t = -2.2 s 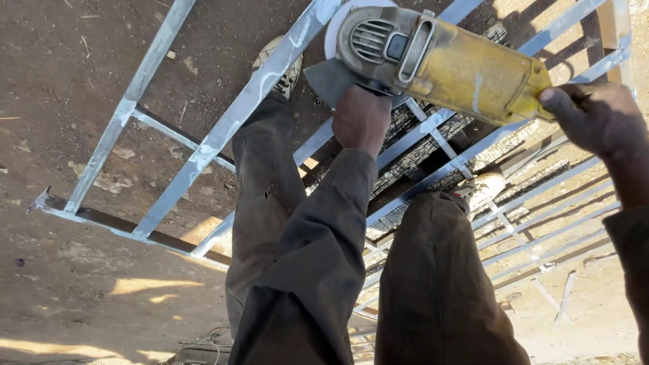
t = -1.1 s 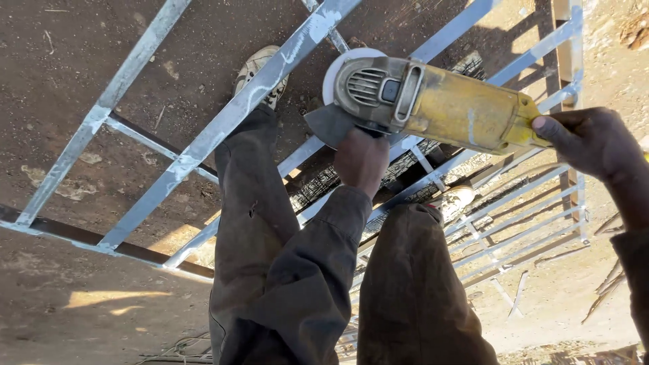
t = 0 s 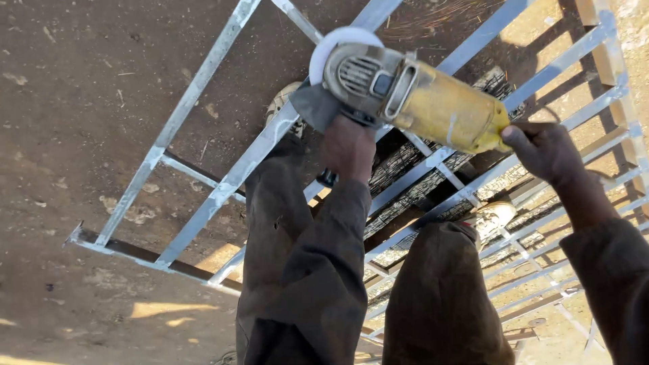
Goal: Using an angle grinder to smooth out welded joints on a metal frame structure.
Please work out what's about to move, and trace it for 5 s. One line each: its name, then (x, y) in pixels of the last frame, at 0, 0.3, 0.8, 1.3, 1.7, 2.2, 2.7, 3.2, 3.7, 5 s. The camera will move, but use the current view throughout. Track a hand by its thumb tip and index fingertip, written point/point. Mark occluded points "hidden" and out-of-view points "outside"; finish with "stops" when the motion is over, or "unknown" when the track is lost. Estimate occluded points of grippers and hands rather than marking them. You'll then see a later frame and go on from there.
yellow angle grinder: (418, 96) (388, 45) (382, 150) (387, 135) (408, 114) (413, 118) (411, 116) (390, 112) (115, 297) outside
left hand: (376, 119)/(360, 130) (325, 80)/(314, 86) (322, 161)/(320, 168) (325, 135)/(327, 149) (340, 107)/(340, 128) (352, 93)/(344, 116) (346, 92)/(343, 111) (298, 108)/(296, 123) (60, 257)/(51, 212) outside
right hand: (507, 135)/(499, 139) (482, 68)/(501, 100) (438, 191)/(435, 201) (443, 188)/(439, 217) (471, 179)/(459, 211) (453, 192)/(436, 216) (448, 192)/(429, 212) (475, 180)/(451, 209) outside outside

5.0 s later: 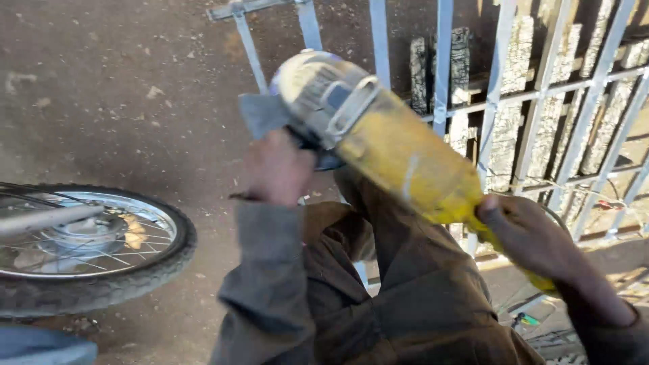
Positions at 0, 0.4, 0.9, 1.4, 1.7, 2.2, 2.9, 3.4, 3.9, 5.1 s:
yellow angle grinder: (390, 142) (357, 150) (332, 148) (368, 90) (352, 44) (346, 42) (343, 40) (338, 31) (338, 33) (341, 39)
left hand: (304, 155)/(292, 151) (301, 153)/(295, 155) (293, 147)/(287, 153) (331, 104)/(321, 104) (303, 52)/(300, 46) (301, 50)/(294, 48) (298, 51)/(295, 54) (297, 45)/(292, 48) (294, 49)/(293, 52) (300, 52)/(293, 48)
right hand: (483, 197)/(479, 234) (420, 197)/(409, 217) (370, 177)/(382, 210) (419, 110)/(423, 130) (405, 83)/(408, 98) (386, 76)/(387, 87) (393, 75)/(396, 75) (396, 55)/(403, 74) (395, 52)/(403, 75) (389, 66)/(394, 90)

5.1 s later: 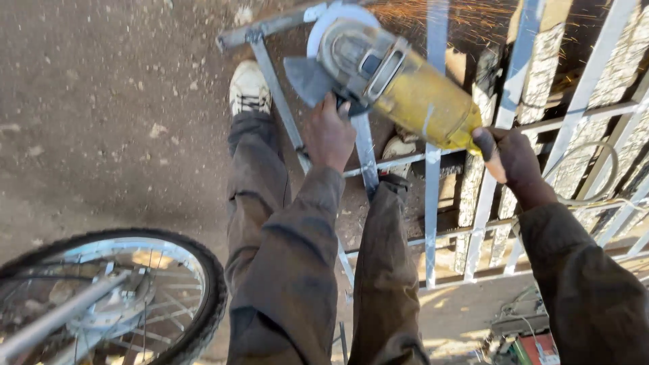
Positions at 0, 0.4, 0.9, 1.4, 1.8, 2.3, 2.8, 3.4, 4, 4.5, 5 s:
yellow angle grinder: (402, 85) (408, 80) (412, 83) (403, 83) (404, 80) (402, 99) (392, 83) (371, 75) (407, 89) (423, 70) (436, 74)
left hand: (346, 105)/(334, 95) (347, 97)/(334, 91) (350, 98)/(338, 91) (344, 98)/(332, 89) (343, 94)/(329, 84) (344, 116)/(331, 111) (337, 86)/(322, 73) (316, 72)/(300, 57) (352, 95)/(339, 84) (360, 88)/(357, 78) (375, 82)/(370, 75)
right hand: (473, 131)/(468, 143) (471, 127)/(468, 141) (485, 142)/(474, 140) (467, 138)/(462, 147) (464, 132)/(462, 155) (469, 146)/(467, 168) (443, 139)/(440, 168) (418, 136)/(415, 166) (461, 147)/(454, 168) (501, 116)/(499, 137) (496, 133)/(495, 163)

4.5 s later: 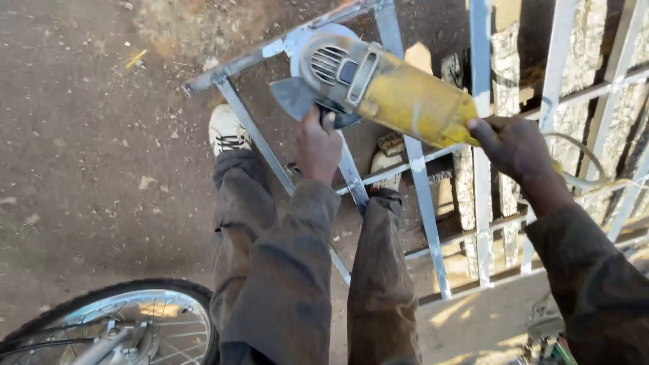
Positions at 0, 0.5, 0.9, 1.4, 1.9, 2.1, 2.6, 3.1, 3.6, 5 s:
yellow angle grinder: (385, 88) (399, 90) (366, 124) (367, 109) (370, 102) (334, 88) (302, 106) (296, 105) (299, 85) (302, 96)
left hand: (328, 115)/(324, 105) (341, 107)/(337, 101) (314, 142)/(302, 139) (310, 128)/(302, 124) (313, 130)/(302, 118) (283, 117)/(266, 108) (265, 149)/(253, 145) (259, 150)/(246, 144) (260, 130)/(249, 122) (257, 136)/(248, 135)
right hand: (470, 120)/(475, 140) (470, 136)/(478, 166) (432, 165)/(434, 178) (434, 142)/(438, 156) (448, 142)/(470, 166) (412, 121)/(442, 147) (381, 111)/(401, 111) (370, 112)/(391, 109) (377, 96)/(395, 96) (387, 103)/(401, 115)

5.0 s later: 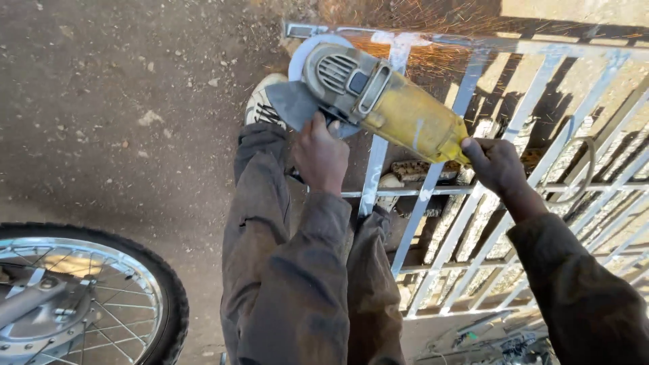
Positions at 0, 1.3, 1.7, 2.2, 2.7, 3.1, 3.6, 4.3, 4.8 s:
yellow angle grinder: (391, 104) (393, 94) (395, 97) (394, 103) (394, 97) (391, 100) (386, 102) (397, 96) (397, 86)
left hand: (336, 123)/(323, 118) (337, 113)/(323, 102) (338, 113)/(325, 106) (337, 126)/(321, 115) (337, 109)/(323, 101) (336, 108)/(322, 104) (331, 107)/(318, 102) (337, 111)/(324, 98) (335, 108)/(323, 92)
right hand: (461, 140)/(460, 154) (460, 139)/(456, 157) (462, 141)/(457, 147) (465, 140)/(460, 142) (455, 142)/(448, 156) (451, 144)/(447, 161) (447, 147)/(442, 164) (462, 139)/(457, 140) (465, 131)/(459, 133)

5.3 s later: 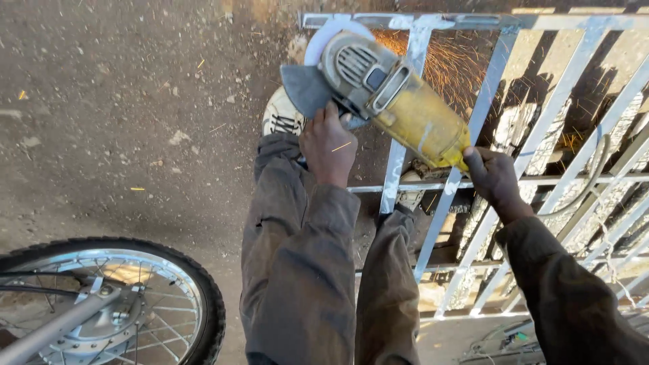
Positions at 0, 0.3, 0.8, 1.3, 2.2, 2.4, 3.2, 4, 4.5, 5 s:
yellow angle grinder: (404, 103) (401, 110) (398, 111) (397, 101) (403, 89) (401, 114) (398, 97) (408, 94) (464, 117) (492, 113)
left hand: (349, 112)/(332, 105) (347, 118)/(332, 110) (343, 113)/(329, 102) (341, 98)/(328, 87) (339, 108)/(324, 90) (344, 139)/(335, 140) (341, 123)/(328, 115) (352, 100)/(338, 90) (418, 110)/(407, 92) (444, 111)/(435, 90)
right hand: (462, 149)/(458, 164) (459, 155)/(453, 168) (453, 161)/(452, 186) (444, 151)/(437, 177) (469, 135)/(470, 157) (480, 139)/(477, 151) (471, 130)/(470, 144) (467, 147)/(459, 162) (499, 169)/(485, 184) (526, 165)/(510, 177)

